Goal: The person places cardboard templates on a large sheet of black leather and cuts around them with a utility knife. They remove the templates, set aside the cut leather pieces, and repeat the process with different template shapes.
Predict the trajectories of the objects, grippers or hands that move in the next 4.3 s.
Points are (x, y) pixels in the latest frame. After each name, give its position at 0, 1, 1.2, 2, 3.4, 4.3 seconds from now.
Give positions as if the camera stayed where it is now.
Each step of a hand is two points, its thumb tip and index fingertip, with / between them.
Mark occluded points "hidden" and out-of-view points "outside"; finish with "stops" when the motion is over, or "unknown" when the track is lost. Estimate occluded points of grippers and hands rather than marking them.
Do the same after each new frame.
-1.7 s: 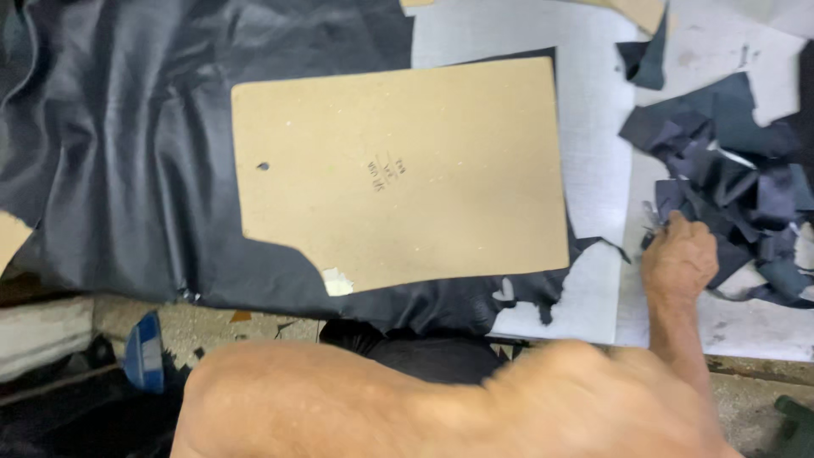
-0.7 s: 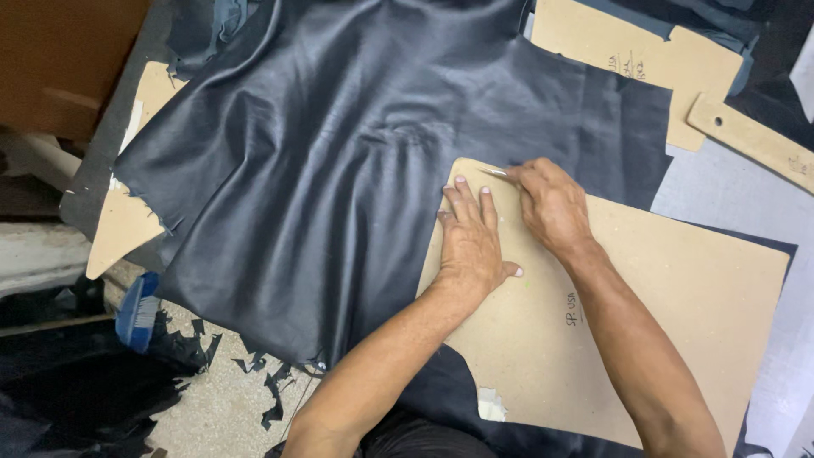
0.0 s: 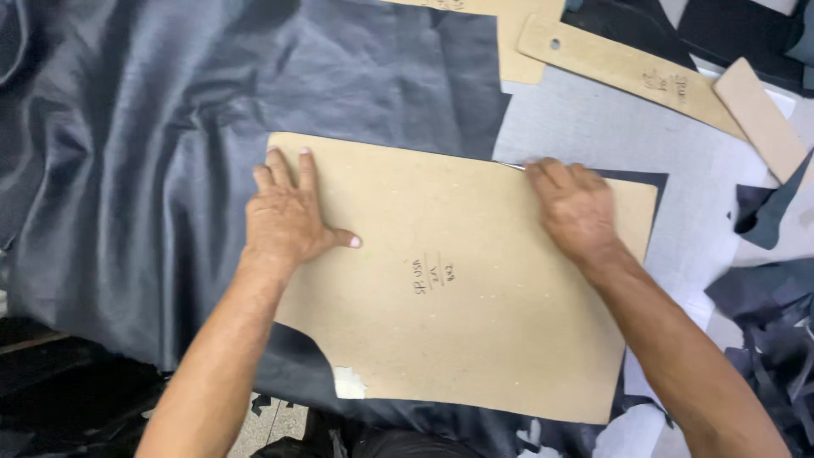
metal utility knife: (519, 167) (638, 211) (611, 360) (628, 405) (386, 397) (363, 373)
left hand: (358, 249)/(298, 150) (579, 361)/(605, 262) (576, 364)/(597, 267) (579, 362)/(604, 260) (359, 335)/(399, 285) (328, 339)/(400, 287)
right hand: (555, 192)/(534, 165) (636, 233)/(642, 214) (611, 362)/(616, 342) outside/(640, 431) (412, 419)/(395, 396) (384, 401)/(371, 375)

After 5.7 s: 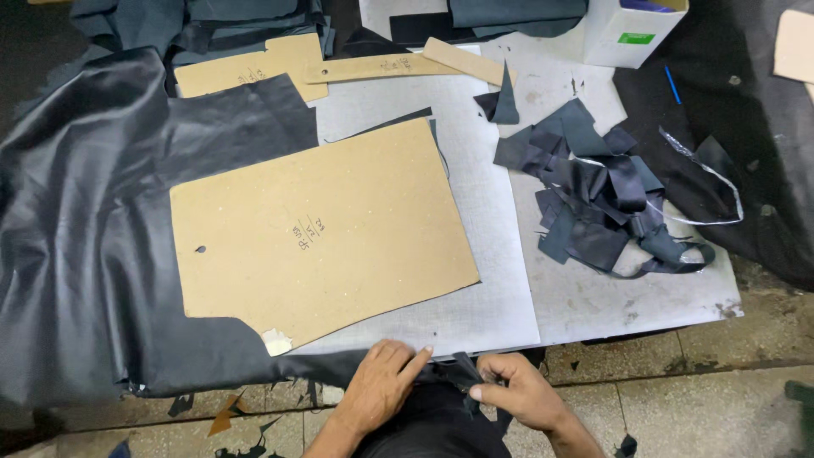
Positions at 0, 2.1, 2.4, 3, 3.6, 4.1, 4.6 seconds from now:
metal utility knife: (481, 377) (458, 319) (500, 271) (519, 275) (525, 275) (519, 293) (508, 298)
left hand: (409, 385)/(422, 349) (337, 422)/(330, 409) outside/(326, 444) (342, 444)/(333, 432) (339, 441)/(329, 427) (347, 439)/(339, 429) (331, 438)/(327, 424)
right hand: (472, 384)/(489, 388) (457, 320)/(449, 315) (507, 271)/(507, 262) (513, 276)/(513, 267) (519, 278)/(517, 269) (515, 298)/(510, 287) (506, 305)/(501, 294)

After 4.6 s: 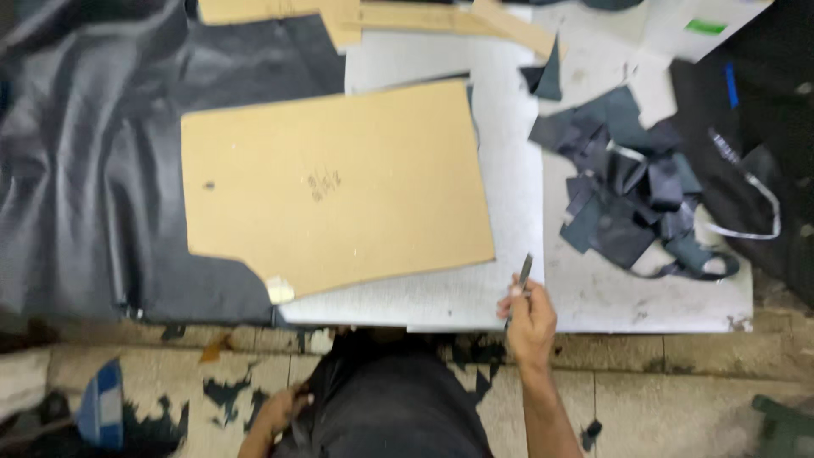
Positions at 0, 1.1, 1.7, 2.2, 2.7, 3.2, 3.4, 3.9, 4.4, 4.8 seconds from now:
metal utility knife: (520, 282) (552, 261) (477, 271) (523, 262) (507, 280) (476, 274) (485, 273) (510, 271) (533, 268) (260, 234)
left hand: (321, 391)/(318, 376) (466, 245)/(469, 237) (470, 259)/(468, 214) (471, 261)/(469, 211) (476, 266)/(472, 213) (469, 269)/(468, 218) (470, 267)/(469, 213) (475, 257)/(477, 210) (321, 232)/(318, 205) (274, 163)/(275, 139)
right hand: (517, 289)/(513, 278) (562, 274)/(557, 258) (503, 274)/(484, 270) (552, 268)/(526, 258) (523, 288)/(507, 274) (496, 284)/(475, 274) (514, 285)/(490, 271) (563, 332)/(538, 320) (523, 264)/(523, 255) (246, 233)/(253, 220)

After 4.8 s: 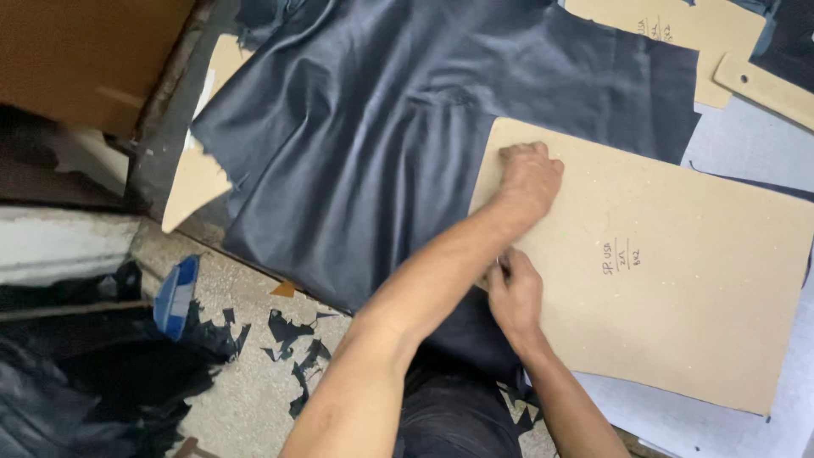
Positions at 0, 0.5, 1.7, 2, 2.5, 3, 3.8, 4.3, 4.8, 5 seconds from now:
metal utility knife: (504, 265) (496, 147) (459, 314) (473, 294) (528, 362) (532, 401) (486, 288) (518, 320) (534, 390) (558, 382)
left hand: (537, 188)/(547, 160) (504, 218)/(538, 188) (531, 218)/(553, 193) (500, 245)/(550, 197) unknown
right hand: (492, 258)/(496, 242) (492, 159)/(504, 140) (458, 326)/(464, 312) (496, 323)/(482, 293) (539, 380)/(535, 357) (548, 423)/(544, 404) (508, 304)/(489, 286) (534, 339)/(524, 317) (551, 419)/(543, 400) (575, 402)/(562, 382)

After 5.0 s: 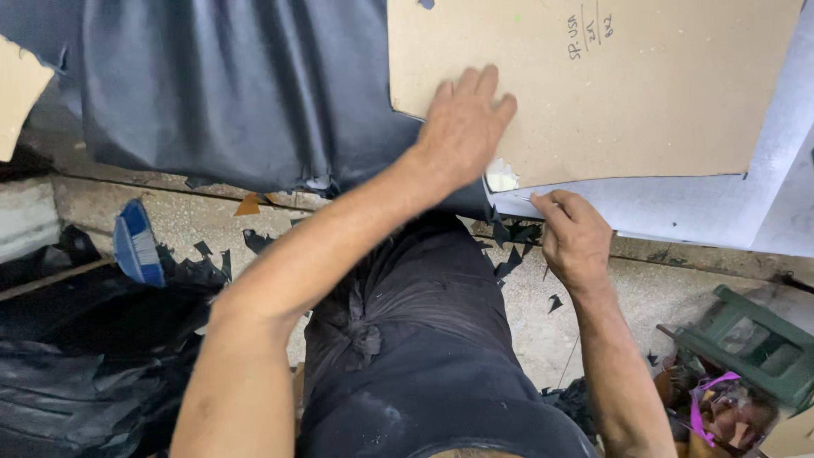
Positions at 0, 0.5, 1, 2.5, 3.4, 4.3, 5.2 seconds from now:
large cardboard template: (591, 64) (589, 28) (566, 43) outside hidden hidden hidden
metal utility knife: (532, 200) (738, 134) (699, 121) hidden (692, 118) (692, 115) outside
cut black leather panel: hidden hidden hidden (459, 38) (510, 23) (499, 43) (466, 49)
left hand: (484, 125)/(505, 94) (423, 98)/(393, 36) (403, 69)/(361, 20) outside outside (383, 48)/(331, 33) (388, 51)/(339, 40)
right hand: (552, 213)/(535, 198) (729, 136)/(761, 123) (694, 126)/(678, 121) outside (681, 131)/(695, 136) (690, 126)/(693, 123) outside

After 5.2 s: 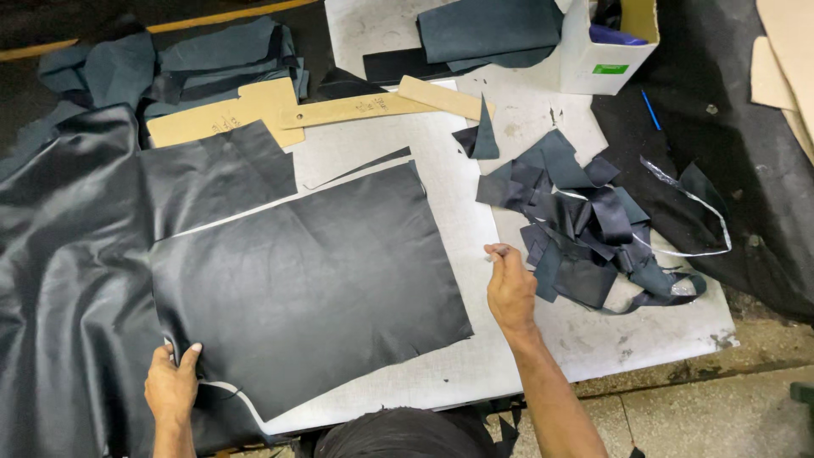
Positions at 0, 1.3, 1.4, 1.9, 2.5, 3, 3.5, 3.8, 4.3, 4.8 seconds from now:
metal utility knife: (491, 257) (430, 244) (432, 247) (467, 259) (471, 239) (406, 255) (487, 181) stops
cut black leather panel: (312, 290) (316, 290) (318, 290) (331, 286) (333, 277) (288, 287) (283, 287) (297, 279) stops
left hand: (199, 338)/(171, 341) (167, 231)/(172, 244) (167, 232)/(173, 244) (179, 251)/(178, 247) (185, 279)/(169, 270) (153, 279)/(124, 260) (362, 278)/(326, 242) (460, 347)/(458, 287) (297, 249)/(280, 208) (155, 88)/(121, 68)
right hand: (500, 254)/(499, 247) (433, 246)/(440, 247) (433, 248)/(440, 248) (461, 253)/(469, 255) (453, 232)/(465, 239) (415, 258)/(423, 255) (444, 209)/(456, 188) (447, 207)/(459, 188) (455, 205)/(469, 192) (460, 214)/(474, 194)

